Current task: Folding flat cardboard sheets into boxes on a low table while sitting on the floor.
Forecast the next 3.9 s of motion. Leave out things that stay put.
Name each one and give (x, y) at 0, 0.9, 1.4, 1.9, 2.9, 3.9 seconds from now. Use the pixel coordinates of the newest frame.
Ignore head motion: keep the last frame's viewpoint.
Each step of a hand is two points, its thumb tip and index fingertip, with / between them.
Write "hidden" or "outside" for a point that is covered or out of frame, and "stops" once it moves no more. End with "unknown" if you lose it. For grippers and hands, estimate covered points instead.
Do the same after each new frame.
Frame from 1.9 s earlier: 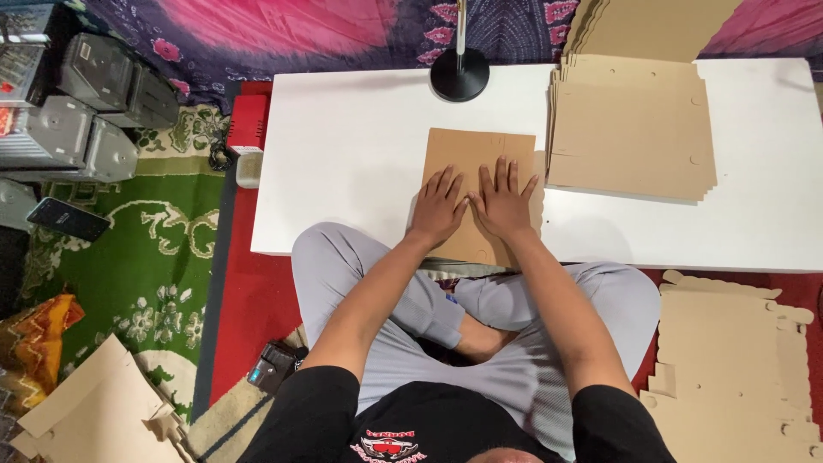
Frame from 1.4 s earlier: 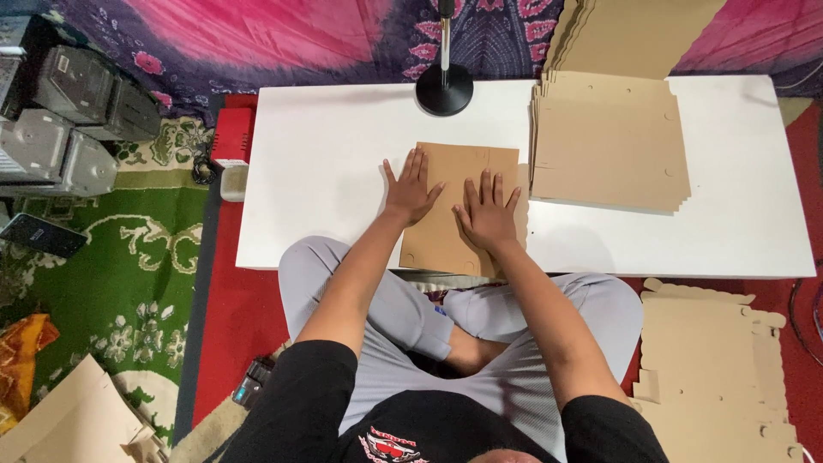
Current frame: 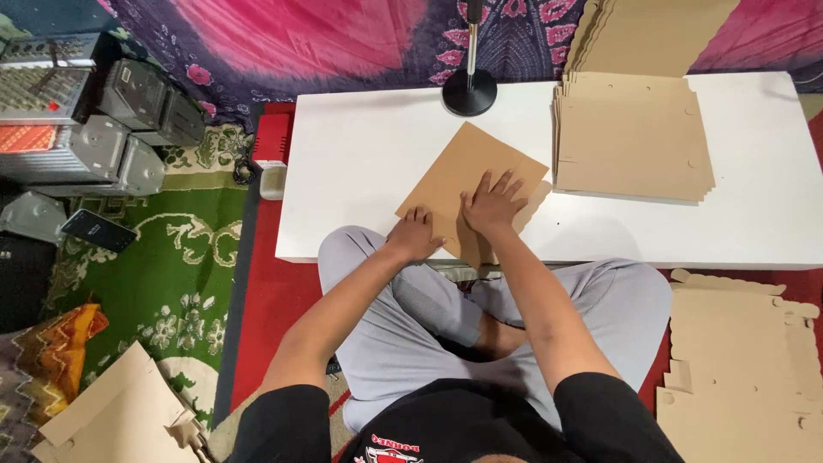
brown cardboard box blank: (473, 193) (443, 195) (431, 191) (434, 185) stops
left hand: (444, 237)/(429, 214) (441, 176)/(420, 157) (445, 178)/(439, 157) (449, 181)/(443, 155) (452, 181)/(444, 154) (454, 186)/(440, 149)
right hand: (468, 193)/(490, 174) (445, 248)/(445, 237) (461, 218)/(464, 199) (458, 175)/(466, 154) (480, 235)/(486, 214) (457, 171)/(464, 150)

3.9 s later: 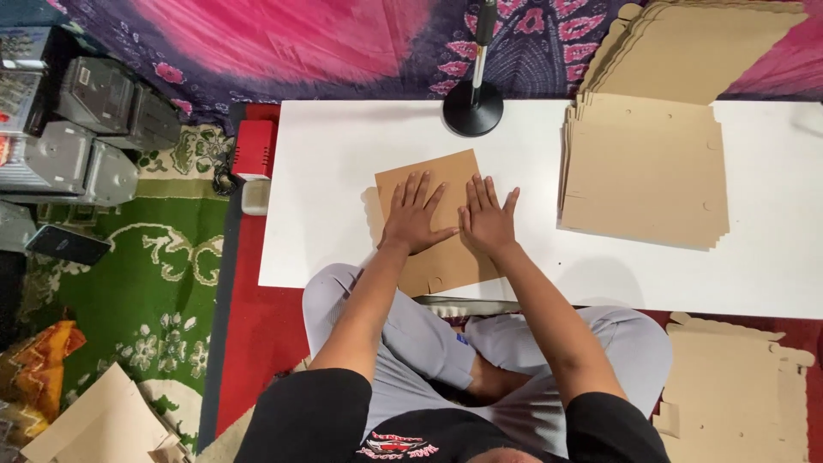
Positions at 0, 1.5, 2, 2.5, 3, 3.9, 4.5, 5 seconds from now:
left hand: (458, 230)/(444, 184) (477, 282)/(473, 215) stops
right hand: (462, 207)/(469, 182) (484, 276)/(491, 252) (482, 220)/(486, 197) (488, 262)/(494, 237) (485, 267)/(496, 244) (486, 237)/(491, 214) (490, 292)/(497, 267) (485, 212)/(494, 193)

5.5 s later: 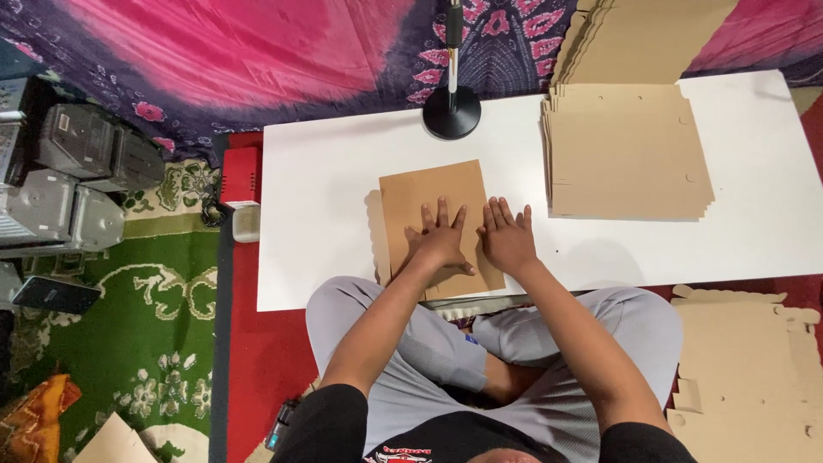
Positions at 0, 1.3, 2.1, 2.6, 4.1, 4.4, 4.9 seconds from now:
brown cardboard box blank: (438, 229) (440, 235) (428, 230) (432, 218) (532, 194) (511, 206) (501, 226)
left hand: (475, 276)/(463, 208) (478, 274)/(465, 227) (496, 248)/(457, 216) (455, 229)/(454, 211) (450, 217)/(449, 192) (452, 230)/(450, 214) (480, 247)/(452, 224)
right hand: (480, 229)/(487, 208) (494, 268)/(501, 246) (500, 263)/(504, 238) (493, 273)/(492, 246) (574, 252)/(621, 233) (565, 254)/(597, 232) (507, 292)/(500, 284)

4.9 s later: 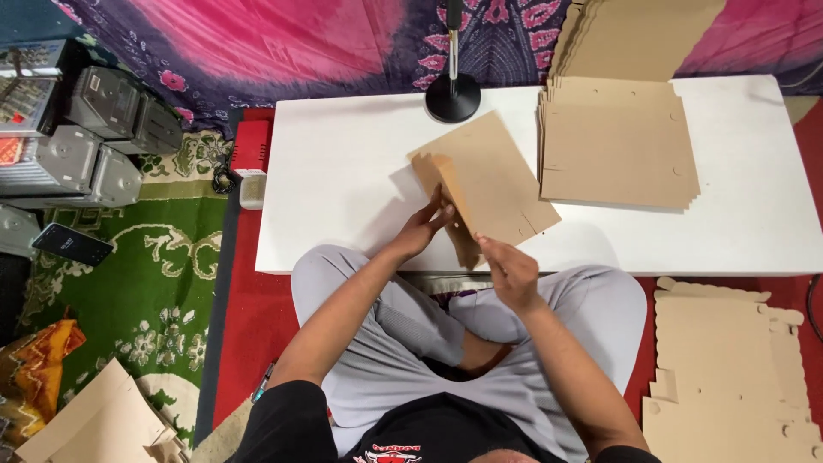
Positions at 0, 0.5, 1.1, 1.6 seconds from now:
brown cardboard box blank: (481, 189) (483, 196) (461, 185) (438, 198)
left hand: (458, 205)/(439, 191) (426, 199)/(428, 217) (417, 210)/(417, 211) (411, 251)/(420, 267)
right hand: (481, 250)/(475, 240) (448, 255)/(437, 244) (486, 241)/(480, 241) (509, 256)/(501, 259)

